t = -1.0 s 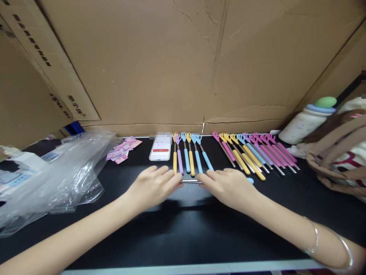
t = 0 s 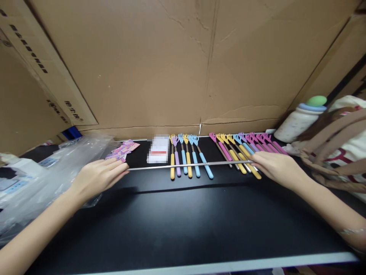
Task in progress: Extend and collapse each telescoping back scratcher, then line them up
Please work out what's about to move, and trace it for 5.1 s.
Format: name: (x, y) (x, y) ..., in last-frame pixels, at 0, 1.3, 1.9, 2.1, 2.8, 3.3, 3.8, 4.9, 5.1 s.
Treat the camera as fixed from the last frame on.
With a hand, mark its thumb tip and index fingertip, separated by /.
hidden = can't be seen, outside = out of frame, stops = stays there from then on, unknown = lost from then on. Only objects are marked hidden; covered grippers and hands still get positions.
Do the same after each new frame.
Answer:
blue telescoping back scratcher: (192, 165) (194, 183) (190, 161) (191, 160) (192, 158) (194, 178) (195, 178) (187, 179) (185, 180)
left hand: (126, 170)/(121, 172) (183, 185)/(178, 186) (122, 163)/(116, 166) (125, 163)/(119, 165) (120, 162)/(117, 162) (165, 178)/(158, 178) (183, 178)/(177, 178) (170, 171)/(172, 162) (169, 174)/(170, 165)
right hand: (252, 165)/(254, 165) (193, 184)/(195, 184) (247, 160)/(255, 161) (250, 159)/(255, 158) (261, 157)/(260, 156) (216, 179)/(221, 179) (194, 180)/(197, 178) (195, 187)/(187, 179) (194, 190)/(185, 179)

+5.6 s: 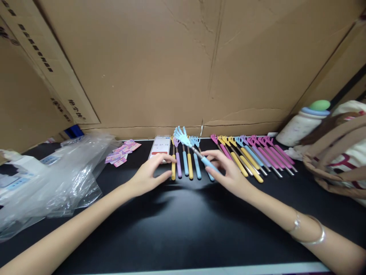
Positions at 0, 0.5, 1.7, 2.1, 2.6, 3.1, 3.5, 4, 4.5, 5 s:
blue telescoping back scratcher: (199, 155) (215, 151) (210, 157) stops
left hand: (170, 171)/(175, 162) (181, 194)/(188, 196) (180, 195)/(188, 196) (180, 195)/(188, 196) (181, 195)/(188, 196) (184, 200)/(190, 202) stops
right hand: (207, 167)/(201, 155) (217, 157)/(211, 149) (212, 157)/(208, 156) (209, 158)/(206, 156) (209, 159)/(206, 156) (209, 159)/(206, 156) (211, 158)/(206, 156) (196, 190)/(198, 191) (192, 197)/(197, 200) (193, 196)/(197, 200)

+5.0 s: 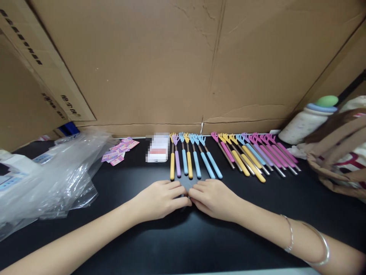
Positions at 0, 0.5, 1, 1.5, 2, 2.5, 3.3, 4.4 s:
pink-claw metal back scratcher: (223, 150) (223, 150) (223, 150) (222, 150) (220, 153) (224, 154) (223, 139) (169, 175)
pink handle sleeve: (228, 151) (228, 151) (228, 151) (227, 154) (225, 157) (229, 162) (236, 147) (220, 168)
left hand: (183, 201)/(187, 202) (182, 201)/(187, 202) (183, 200)/(189, 202) (182, 200)/(188, 202) (182, 200)/(188, 201) (183, 199)/(187, 202) (181, 200)/(189, 203) (171, 174)/(170, 173)
right hand: (192, 196)/(197, 201) (191, 197)/(197, 201) (224, 151)/(225, 148) (223, 154)/(223, 151) (221, 157)/(224, 153) (225, 159)/(221, 151) (229, 143)/(224, 147) (209, 175)/(200, 173)

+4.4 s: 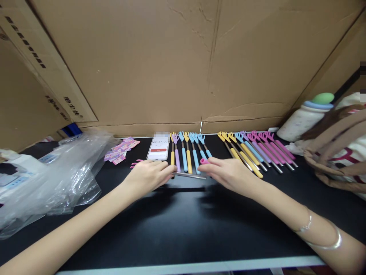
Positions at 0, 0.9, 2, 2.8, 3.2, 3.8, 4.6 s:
pink-claw metal back scratcher: (169, 171) (161, 167) (162, 168) (160, 169) (161, 169) (164, 171) (162, 175)
pink handle sleeve: (216, 163) (215, 166) (212, 168) (213, 174) (214, 172) (214, 170) (213, 179)
left hand: (171, 171)/(170, 171) (162, 166)/(161, 164) (162, 168)/(162, 166) (163, 168)/(167, 165) (166, 170)/(166, 167) (168, 173)/(168, 170) (168, 175)/(173, 169)
right hand: (208, 172)/(199, 170) (206, 168)/(203, 165) (204, 170)/(200, 167) (201, 174)/(199, 177) (202, 173)/(201, 171) (202, 170)/(201, 167) (201, 178)/(197, 184)

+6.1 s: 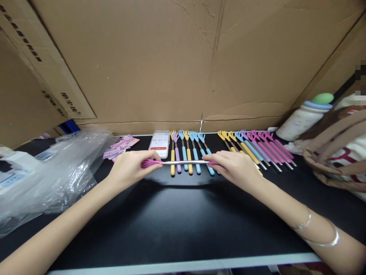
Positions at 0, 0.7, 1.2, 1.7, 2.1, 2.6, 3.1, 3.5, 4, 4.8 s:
pink-claw metal back scratcher: (177, 163) (175, 162) (173, 151) (174, 154) (173, 155) (173, 158) (173, 162) (174, 165) (177, 165) (185, 174)
pink handle sleeve: (224, 163) (220, 161) (217, 151) (219, 155) (216, 157) (214, 159) (212, 162) (213, 163) (212, 166) (217, 176)
left hand: (161, 164)/(156, 164) (154, 163)/(153, 166) (153, 146)/(149, 153) (156, 149)/(151, 156) (155, 151)/(151, 157) (155, 154)/(152, 158) (156, 160)/(152, 163) (158, 165)/(154, 167) (162, 161)/(156, 165) (169, 171)/(165, 175)
right hand: (210, 162)/(206, 160) (224, 165)/(222, 168) (224, 142)/(222, 149) (231, 144)/(230, 153) (225, 149)/(226, 156) (214, 162)/(217, 160) (212, 160)/(217, 164) (211, 162)/(218, 165) (210, 168)/(215, 168) (203, 176)/(207, 174)

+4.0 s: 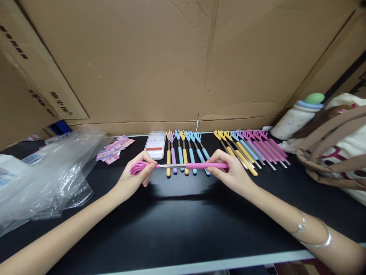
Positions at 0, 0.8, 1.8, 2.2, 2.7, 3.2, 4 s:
pink-claw metal back scratcher: (172, 166) (180, 175) (172, 166) (173, 168) (174, 169) (174, 165) (174, 174)
pink handle sleeve: (207, 166) (212, 176) (205, 165) (205, 168) (206, 169) (204, 167) (202, 172)
left hand: (156, 162)/(151, 166) (164, 172)/(160, 176) (157, 163)/(152, 168) (158, 163)/(152, 169) (160, 164)/(154, 170) (159, 162)/(155, 166) (163, 174)/(162, 174)
right hand: (206, 168)/(210, 168) (198, 176)/(203, 174) (210, 161)/(213, 164) (207, 168)/(211, 168) (206, 171)/(208, 169) (205, 170)/(204, 167) (202, 174)/(201, 172)

